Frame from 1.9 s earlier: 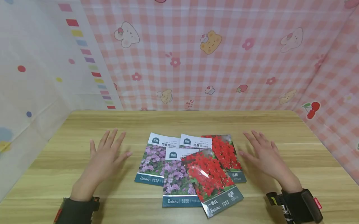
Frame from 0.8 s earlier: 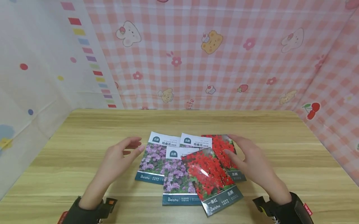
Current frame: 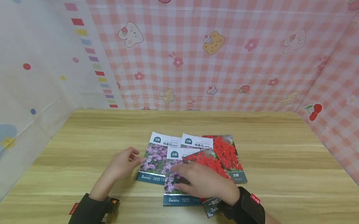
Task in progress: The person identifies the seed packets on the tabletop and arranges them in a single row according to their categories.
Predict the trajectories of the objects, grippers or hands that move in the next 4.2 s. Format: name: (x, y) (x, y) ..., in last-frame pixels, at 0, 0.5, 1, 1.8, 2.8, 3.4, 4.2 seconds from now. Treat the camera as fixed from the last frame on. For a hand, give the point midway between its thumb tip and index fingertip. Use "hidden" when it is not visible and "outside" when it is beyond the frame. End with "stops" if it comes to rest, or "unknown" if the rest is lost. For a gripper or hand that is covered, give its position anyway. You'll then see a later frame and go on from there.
purple flower seed packet: (158, 158) (158, 158) (159, 156) (156, 153) (153, 139) (156, 139) (128, 138)
red flower seed packet: (210, 171) (210, 171) (210, 171) (215, 174) (215, 181) stops
left hand: (143, 154) (144, 161) (145, 162) (143, 158) (135, 151) (137, 151) (109, 149)
right hand: (172, 175) (170, 187) (170, 188) (174, 187) (173, 156) (175, 155) (157, 157)

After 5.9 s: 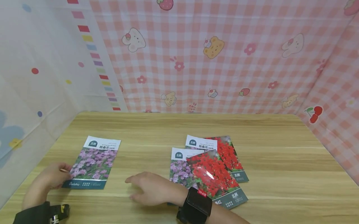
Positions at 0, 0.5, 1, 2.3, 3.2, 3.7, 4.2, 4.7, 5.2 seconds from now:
right hand: (129, 186) (131, 188) (137, 182) (178, 161) (197, 172) (198, 175) (198, 178) stops

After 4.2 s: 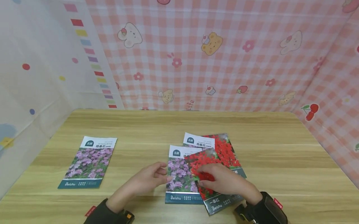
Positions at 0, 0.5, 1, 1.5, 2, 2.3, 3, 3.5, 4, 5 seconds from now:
purple flower seed packet: (182, 174) (183, 173) (185, 173) (181, 174) (172, 172) (166, 167) (171, 159) (169, 157) (153, 152) (133, 159)
left hand: (170, 168) (171, 165) (174, 170) (167, 169) (156, 166) (151, 163) (152, 159) (149, 157) (136, 153) (118, 159)
right hand: (196, 176) (195, 177) (196, 176) (197, 177) (197, 177) (195, 174) (190, 163) (188, 162) (175, 155) (151, 186)

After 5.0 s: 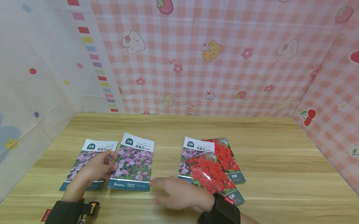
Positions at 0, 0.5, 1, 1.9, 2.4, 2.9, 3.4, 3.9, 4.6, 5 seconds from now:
left hand: (119, 161) (115, 164) (115, 164) (130, 171) (130, 169) (129, 169) (130, 169) (131, 166) (141, 159) (146, 161)
right hand: (151, 188) (148, 200) (149, 203) unknown

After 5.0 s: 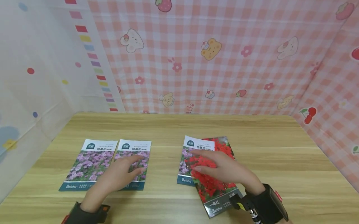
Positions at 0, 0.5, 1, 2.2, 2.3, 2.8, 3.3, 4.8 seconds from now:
purple flower seed packet: (192, 155) (192, 155) (192, 155) (195, 157) (195, 157) (196, 157) (191, 160) (185, 149)
red flower seed packet: (213, 182) (213, 182) (213, 182) (216, 181) (217, 181) (219, 181) (219, 182) (224, 178)
left hand: (145, 160) (153, 160) (173, 160) (183, 164) (183, 165) (185, 166) (177, 164) (164, 154)
right hand: (191, 158) (201, 159) (201, 160) (202, 167) (201, 167) (200, 172) (201, 173) (202, 157)

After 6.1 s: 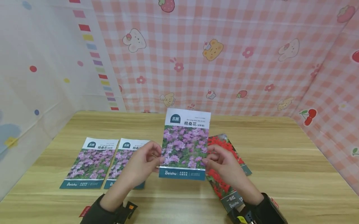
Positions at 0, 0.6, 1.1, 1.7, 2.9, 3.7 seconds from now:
purple flower seed packet: (185, 145) (175, 149) (171, 161) (169, 164) stops
left hand: (163, 155) (157, 158) (153, 166) (152, 169) (151, 167) (163, 162)
right hand: (201, 155) (195, 156) (187, 167) (184, 172) (183, 176) (188, 171)

